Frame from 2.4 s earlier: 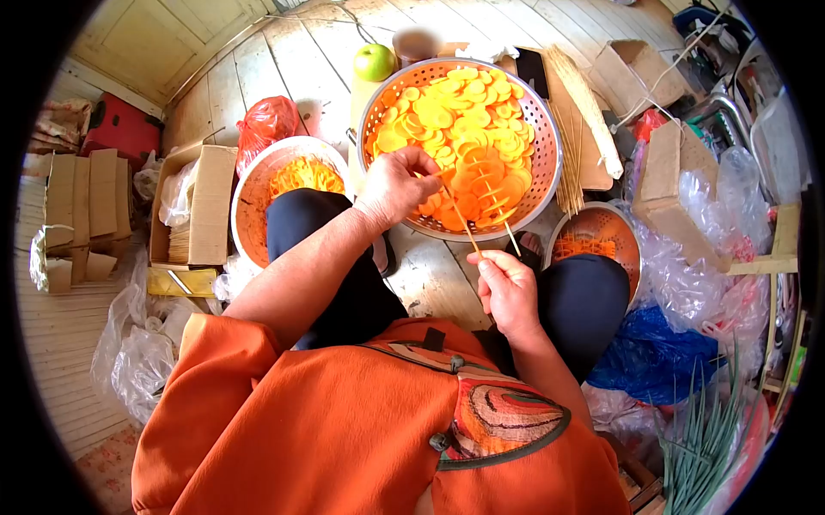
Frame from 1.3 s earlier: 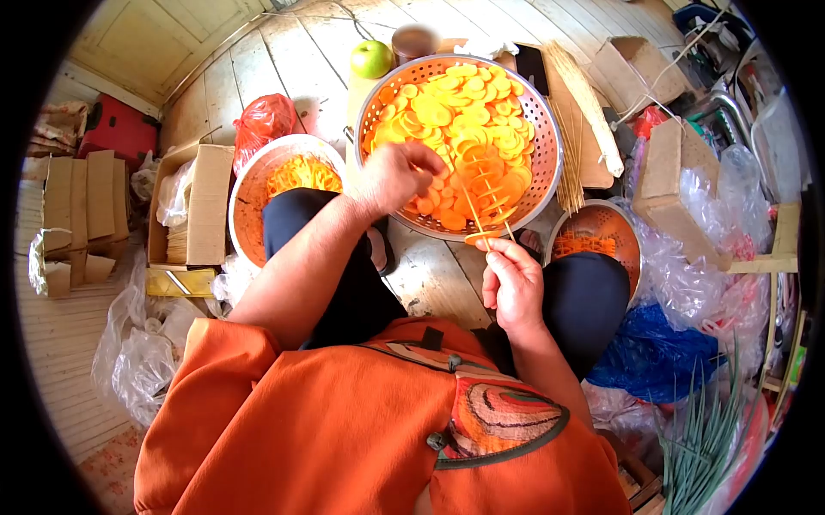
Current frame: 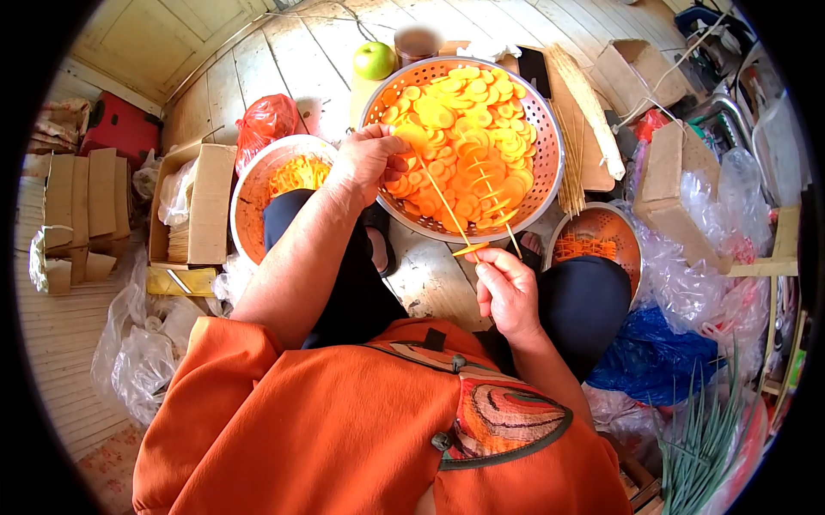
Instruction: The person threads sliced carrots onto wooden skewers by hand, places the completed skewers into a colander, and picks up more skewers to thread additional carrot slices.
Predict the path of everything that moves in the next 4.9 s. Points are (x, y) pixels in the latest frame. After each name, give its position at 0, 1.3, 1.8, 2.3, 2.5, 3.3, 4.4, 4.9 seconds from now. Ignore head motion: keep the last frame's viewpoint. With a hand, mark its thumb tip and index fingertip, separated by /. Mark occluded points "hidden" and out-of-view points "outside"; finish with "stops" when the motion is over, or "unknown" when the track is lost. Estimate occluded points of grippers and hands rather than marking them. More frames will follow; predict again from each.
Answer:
wooden skewer with carrot slices: (445, 202) (472, 203) (468, 190) (472, 194) (473, 194) (457, 193) (474, 209) (477, 205)
round carrot slice: (470, 248) (483, 234) (483, 234) (487, 238) (488, 239) (478, 243) (483, 240) (485, 234)
round carrot slice: (409, 138) (479, 219) (477, 219) (481, 224) (482, 225) (471, 228) (478, 226) (480, 221)
round carrot slice: hidden hidden hidden hidden hidden (433, 133) (471, 206) (475, 203)
left hand: (406, 143)/(402, 137) (444, 189)/(447, 174) (407, 150)/(405, 130) (425, 164)/(419, 159) (435, 170)/(422, 161) (428, 141)/(416, 136) (465, 211)/(464, 204) (463, 200)/(463, 189)
right hand: (481, 265)/(470, 259) (489, 250)/(479, 245) (491, 250)/(480, 245) (494, 252)/(482, 248) (495, 254)/(484, 249) (485, 258)/(473, 255) (490, 252)/(478, 251) (492, 248)/(480, 247)

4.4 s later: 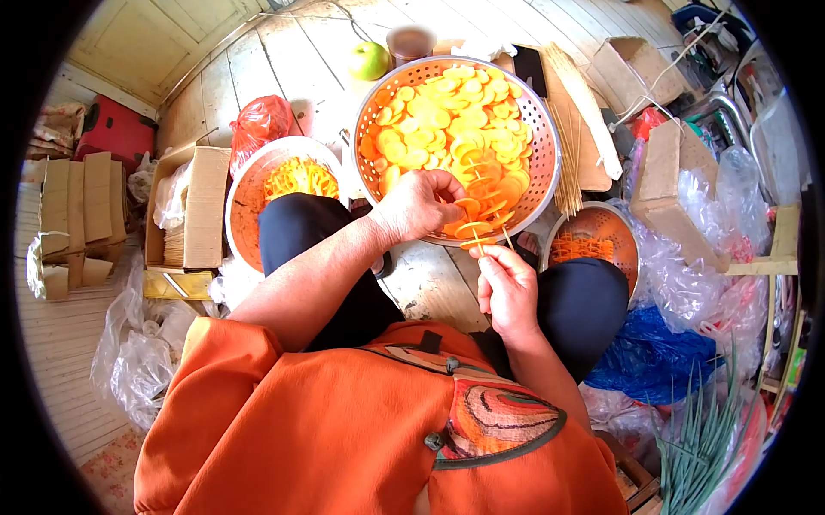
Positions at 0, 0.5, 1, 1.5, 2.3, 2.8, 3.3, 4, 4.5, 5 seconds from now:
wooden skewer with carrot slices: (469, 212) (472, 208) (470, 205) (465, 208) (449, 202) (449, 201) (448, 201) (453, 203) stops
round carrot slice: (465, 209) (470, 206) (470, 207) (465, 210) (454, 216) (454, 217) (454, 218) (457, 225) stops
round carrot slice: hidden hidden hidden hidden (415, 137) (414, 134) (416, 136) (426, 143) (433, 154) (438, 162)
left hand: (460, 214)/(458, 207) (458, 203)/(458, 192) (420, 209)/(429, 193) (423, 192)/(420, 184) (411, 136)/(403, 133) (409, 135)/(402, 134) (410, 138)/(404, 135) (416, 150)/(412, 144) (424, 161)/(421, 157) (432, 174)/(429, 169)

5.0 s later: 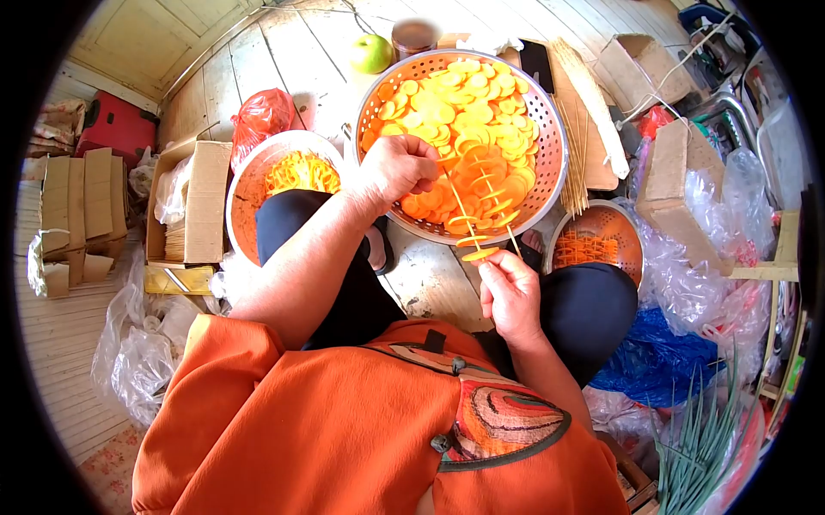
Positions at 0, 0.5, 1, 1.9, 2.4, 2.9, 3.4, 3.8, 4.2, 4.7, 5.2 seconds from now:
round carrot slice: (472, 239) (473, 240) (471, 238) (466, 239) (480, 224) (479, 226) (479, 230) stops
round carrot slice: (463, 223) (464, 223) (462, 222) (461, 222) (473, 206) (473, 207) (474, 212) stops
round carrot slice: (442, 158) (446, 166) (447, 172) (454, 172) (463, 154) (462, 156) (462, 159) (460, 160) (459, 174) (465, 192) (467, 194)
left hand: (436, 171)/(433, 166) (439, 178)/(436, 172) (441, 183)/(438, 171) (447, 185)/(445, 172) (419, 136)/(423, 126) (402, 171)/(392, 163) (427, 188)/(426, 179) (434, 187)/(433, 171) (452, 185)/(456, 171) (459, 204)/(465, 191) (388, 159)/(401, 132)
right hand: (485, 264)/(474, 265) (484, 264)/(473, 264) (480, 263)/(470, 263) (467, 263)/(463, 265) (483, 251)/(476, 252) (484, 253)/(476, 253) (486, 256)/(476, 257) stops

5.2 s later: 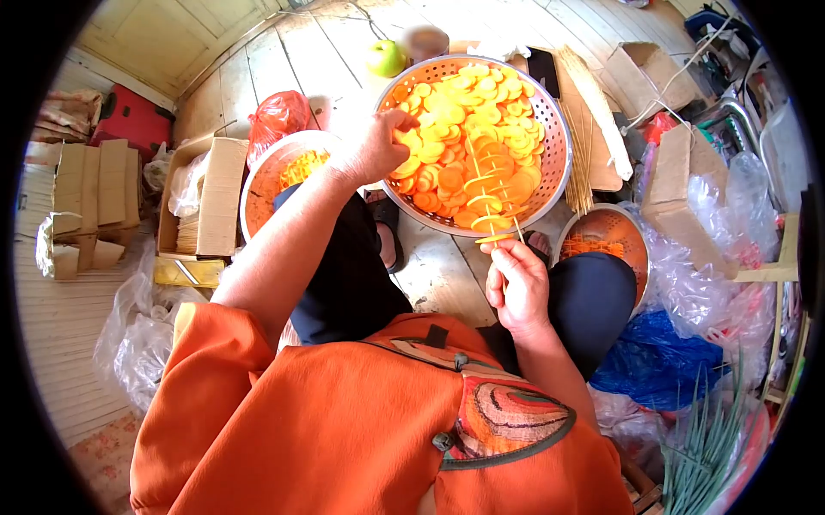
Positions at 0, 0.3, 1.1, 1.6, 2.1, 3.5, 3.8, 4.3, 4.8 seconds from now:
wooden skewer with carrot slices: (480, 199) (480, 196) (470, 194) (455, 198) (456, 199) (467, 198) (452, 199) (450, 200) (461, 197)
round carrot slice: (491, 239) (492, 240) (486, 248) (477, 253) (479, 253) (485, 246) (473, 251) (475, 252) (478, 247)
round carrot slice: (486, 224) (487, 224) (480, 232) (471, 238) (473, 239) (479, 232) (466, 237) (467, 238) (472, 233)
round carrot slice: (481, 205) (481, 205) (473, 214) (462, 220) (464, 220) (472, 213) (459, 219) (460, 220) (465, 214)
round carrot slice: (475, 185) (476, 185) (467, 193) (454, 200) (456, 201) (466, 195) (450, 199) (451, 200) (459, 194)
round carrot slice: hidden hidden hidden (432, 142) (442, 149) (460, 179) (444, 184) (444, 185) (453, 179)
round carrot slice: hidden hidden hidden hidden hidden hidden (423, 141) (424, 140) (449, 164)
left hand: (402, 153)/(415, 129) (404, 171)/(410, 161) (437, 164)/(427, 154) (429, 142)/(419, 140) (438, 151)/(432, 148) (415, 175)/(412, 166) (419, 142)/(413, 137) (424, 143)/(419, 139) (446, 169)/(443, 165)

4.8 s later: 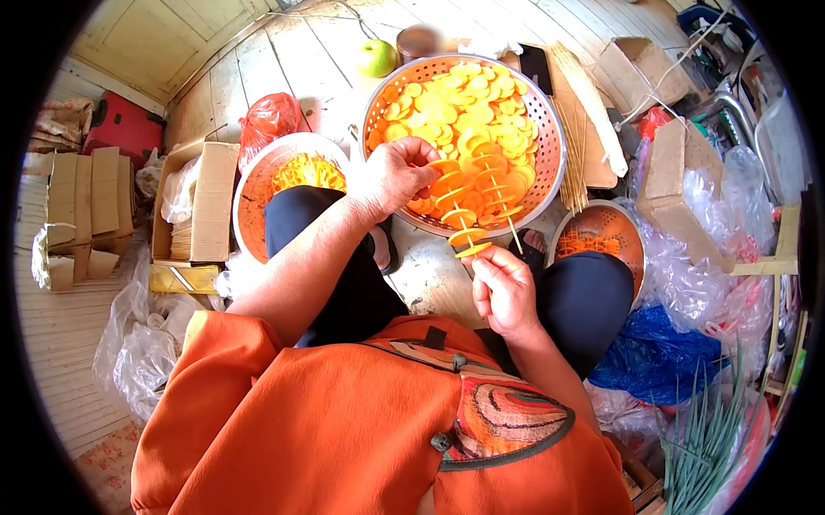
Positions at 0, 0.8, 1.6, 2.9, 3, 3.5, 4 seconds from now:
wooden skewer with carrot slices: (454, 200) (471, 193) (471, 193) (482, 195) (481, 195) (458, 194) (456, 196)
round carrot slice: (473, 250) (486, 242) (487, 244) (493, 242) (493, 243) (480, 251) (478, 253)
round carrot slice: (467, 236) (481, 227) (482, 229) (489, 227) (488, 228) (473, 235) (471, 237)
round carrot slice: (459, 216) (475, 208) (475, 210) (484, 208) (483, 207) (465, 218) (463, 220)
round carrot slice: (452, 197) (469, 189) (470, 190) (478, 189) (477, 188) (458, 198) (456, 200)
round carrot slice: (446, 182) (464, 174) (465, 175) (473, 173) (472, 173) (451, 182) (449, 185)
round carrot slice: (441, 166) (459, 159) (460, 160) (468, 159) (467, 159) (445, 166) (443, 170)
left hand: (438, 171)/(435, 167) (423, 180)/(418, 162) (412, 178)/(409, 173) (438, 183)/(431, 172) (437, 183)/(431, 172) (432, 143)/(426, 137) (427, 140)/(423, 137)
right hand: (479, 261)/(466, 263) (491, 252)/(478, 254) (493, 254)/(479, 255) (498, 255)/(487, 255) (497, 255)/(486, 255) (486, 257)/(473, 259) (483, 260)/(470, 262)

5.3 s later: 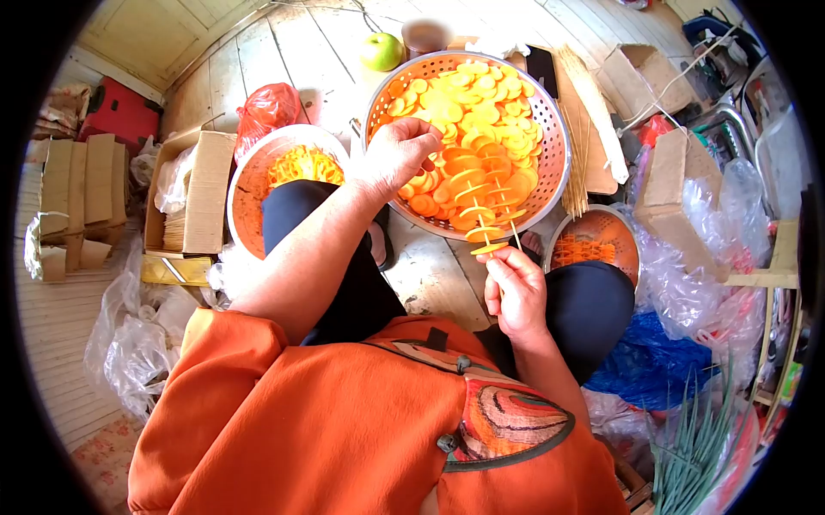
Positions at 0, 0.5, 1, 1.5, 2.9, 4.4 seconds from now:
wooden skewer with carrot slices: (473, 197) (523, 179) (514, 182) (510, 185) (670, 165) (599, 275)
wooden skewer with carrot slices: (501, 192) (501, 192) (489, 188) (490, 191) (656, 166) (590, 279)
left hand: (441, 140)/(439, 143) (461, 183)/(457, 172) (477, 210)/(472, 194) (480, 211)/(475, 196) (477, 198)/(477, 188) (471, 216)/(469, 211)
right hand: (493, 261)/(481, 262) (528, 210)/(524, 209) (513, 224)/(512, 225) (503, 232)/(501, 234) (644, 233)/(631, 220) (603, 294)/(599, 293)

